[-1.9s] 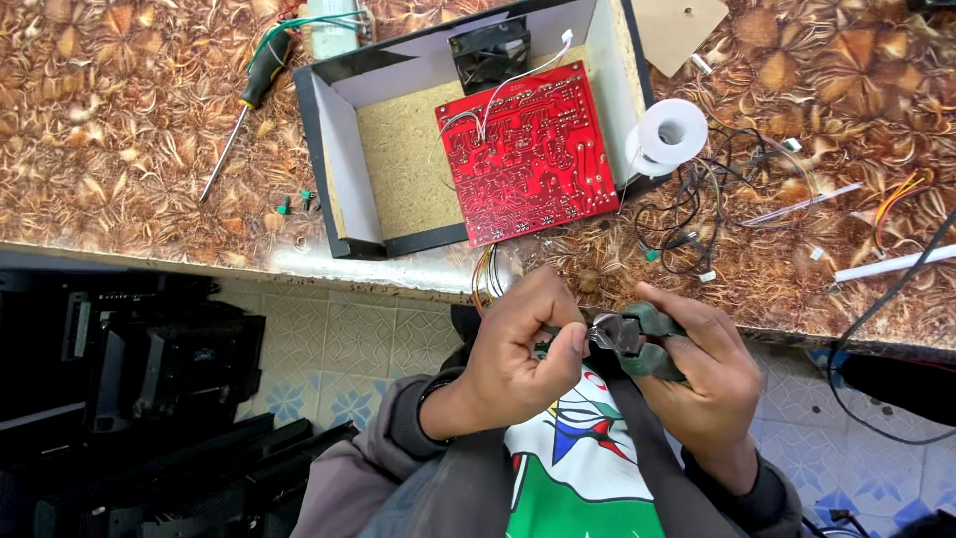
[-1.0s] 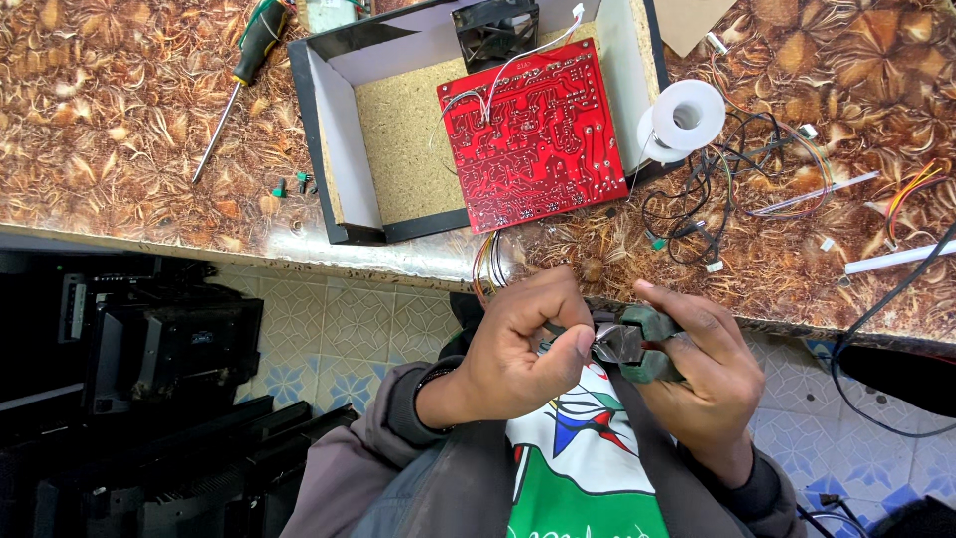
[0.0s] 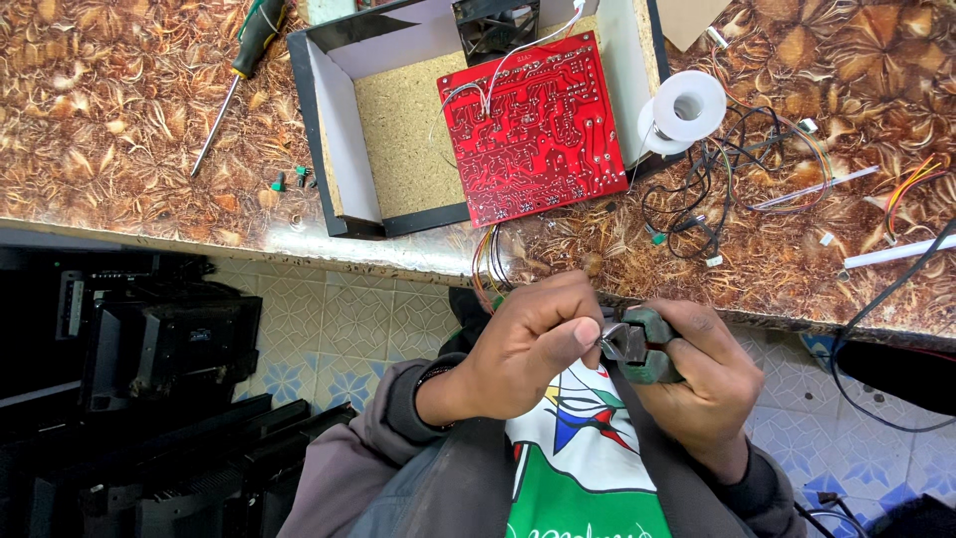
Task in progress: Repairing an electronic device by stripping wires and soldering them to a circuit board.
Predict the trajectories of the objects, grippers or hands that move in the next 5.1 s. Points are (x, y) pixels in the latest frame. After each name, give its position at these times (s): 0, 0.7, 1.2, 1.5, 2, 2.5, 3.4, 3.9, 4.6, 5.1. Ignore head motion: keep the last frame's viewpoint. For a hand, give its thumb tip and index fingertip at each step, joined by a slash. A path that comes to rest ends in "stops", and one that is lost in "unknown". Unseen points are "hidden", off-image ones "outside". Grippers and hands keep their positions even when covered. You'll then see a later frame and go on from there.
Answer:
green-handled cutting pliers: (641, 345) (643, 331) (808, 241) (802, 232) (803, 244) stops
short thin black wire: (600, 332) (592, 319) (605, 300) (620, 312) (630, 304) (629, 304) (628, 301) (621, 293) (599, 296) (597, 255)
left hand: (591, 325)/(589, 361) (574, 321)/(573, 350) (600, 318)/(632, 320) (613, 330)/(617, 305) (624, 326)/(625, 302) (619, 322)/(624, 299) (617, 316)/(622, 296) (614, 305)/(621, 288) (589, 299)/(584, 292) (590, 260)/(583, 257)
right hand: (632, 333)/(648, 351) (602, 343)/(605, 344) (757, 273)/(767, 291) (763, 256)/(795, 247) (639, 311)/(645, 290) (644, 309)/(647, 300) (645, 306)/(645, 296) (637, 303)/(636, 295) outside outside

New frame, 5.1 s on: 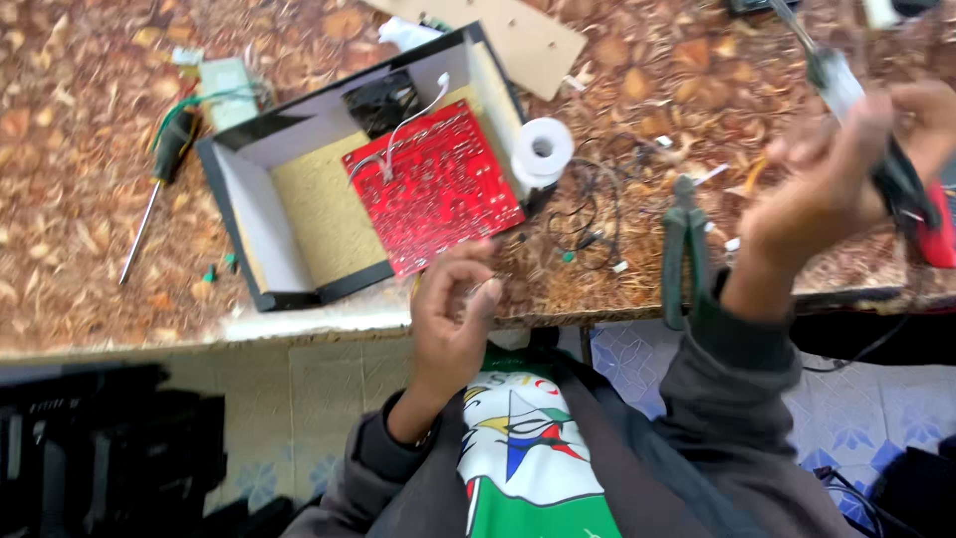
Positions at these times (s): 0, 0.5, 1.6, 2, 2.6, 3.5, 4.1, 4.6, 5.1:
soldering iron: (845, 96) (672, 256) (668, 324) (672, 294) (609, 276) (655, 331) (645, 314) (649, 307) (650, 305)
short thin black wire: (500, 278) (523, 235) (533, 233) (509, 256) (543, 316) (526, 238) (530, 226) stops
left hand: (493, 283)/(491, 282) (516, 242)/(510, 246) (524, 242)/(523, 232) (505, 262)/(503, 259) (542, 323)/(539, 310) (519, 247)/(518, 244) (525, 232)/(522, 234) stops
right hand: (875, 105)/(874, 101) (670, 301)/(674, 264) (684, 343)/(697, 327) (682, 339)/(676, 317) (560, 316)/(598, 305) (664, 360)/(687, 332) (662, 322)/(678, 310) (668, 308)/(679, 302) (672, 307)/(680, 301)

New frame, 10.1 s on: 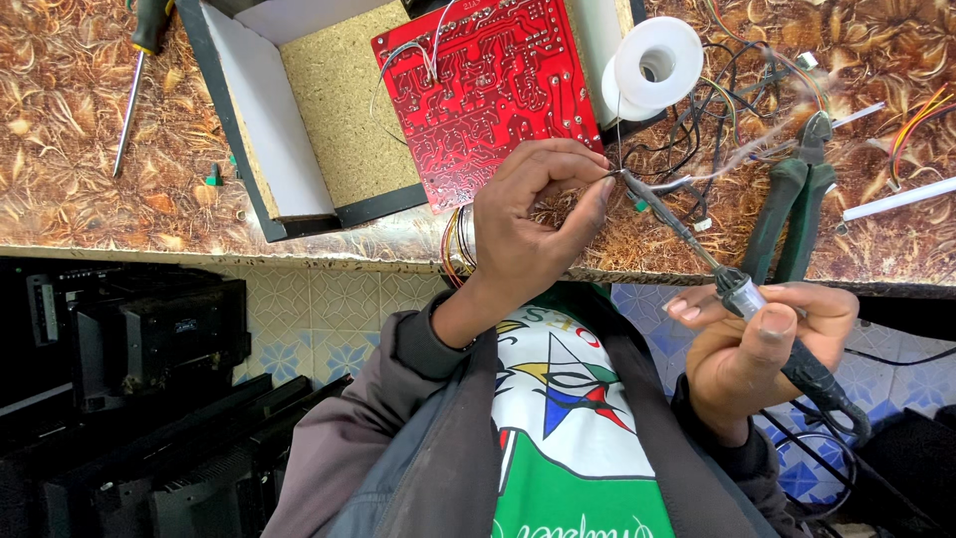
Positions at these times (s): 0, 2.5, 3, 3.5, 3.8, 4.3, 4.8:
soldering iron: (741, 294) (855, 349) (868, 347) (841, 355) (856, 356) (886, 352) (754, 331)
short thin black wire: (612, 173) hidden hidden hidden (541, 230) (591, 221) (576, 212)
right hand: (778, 310)/(774, 292) (880, 370)/(870, 350) (894, 369)/(885, 347) (859, 369)/(856, 359) (877, 368)/(864, 359) (943, 383)/(895, 349) (743, 358)/(784, 326)

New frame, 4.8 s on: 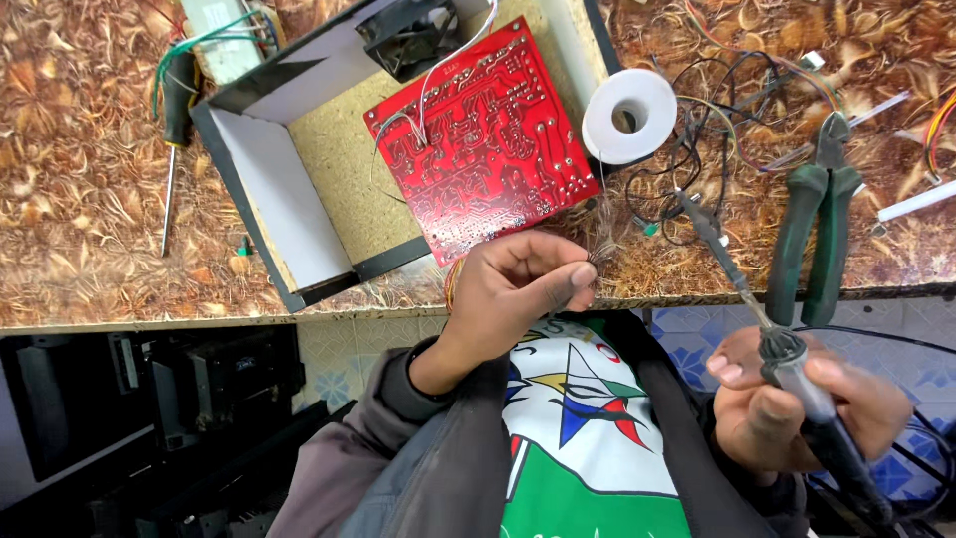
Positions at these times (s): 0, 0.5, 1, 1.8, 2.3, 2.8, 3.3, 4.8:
soldering iron: (795, 374) (781, 352) (774, 345) (775, 345) (777, 342) (775, 340) (787, 344) (775, 337)
short thin black wire: (592, 262) (608, 223) (608, 220) stops
left hand: (587, 274)/(585, 266) (600, 235)/(591, 232) (602, 232)/(591, 226) stops
right hand: (784, 404)/(828, 367) (796, 396)/(822, 352) (790, 378)/(805, 345) (795, 371)/(804, 340) (794, 373)/(809, 341) (792, 370)/(805, 342) (802, 372)/(814, 339) (789, 367)/(804, 336)

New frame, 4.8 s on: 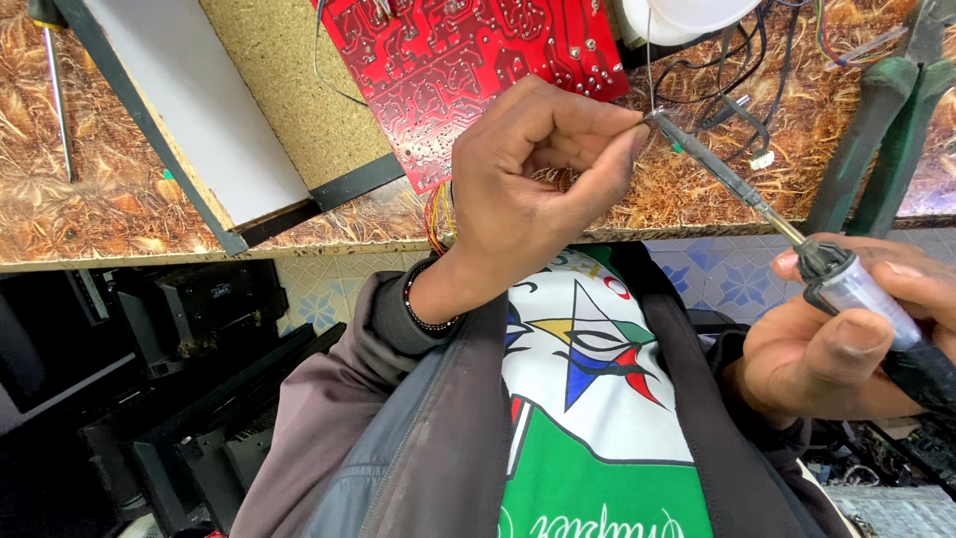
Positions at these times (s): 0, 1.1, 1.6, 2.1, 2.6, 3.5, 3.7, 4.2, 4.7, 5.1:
soldering iron: (848, 282) (851, 286) (848, 282) (848, 283) (857, 290) (804, 253) (797, 261) (865, 247) (826, 242) (845, 251)
short thin black wire: (648, 117) (651, 115) (650, 113) (649, 112) (650, 113) (689, 291) (691, 295) (697, 278) (722, 273) (730, 278)
left hand: (636, 136)/(625, 128) (638, 132)/(628, 123) (640, 130)/(628, 121) (639, 128)/(627, 123) (640, 130)/(629, 121) (684, 307)/(676, 301) (683, 312)/(680, 300) (690, 288)/(674, 282) (694, 280)/(698, 262) (709, 290)/(712, 263)
right hand: (871, 324)/(881, 279) (881, 325)/(886, 278) (871, 324)/(885, 280) (871, 324)/(885, 279) (886, 329)/(892, 279) (731, 326)/(748, 308) (747, 339)/(739, 313) (754, 274)/(790, 303) (742, 289)/(762, 287) (755, 288)/(777, 292)

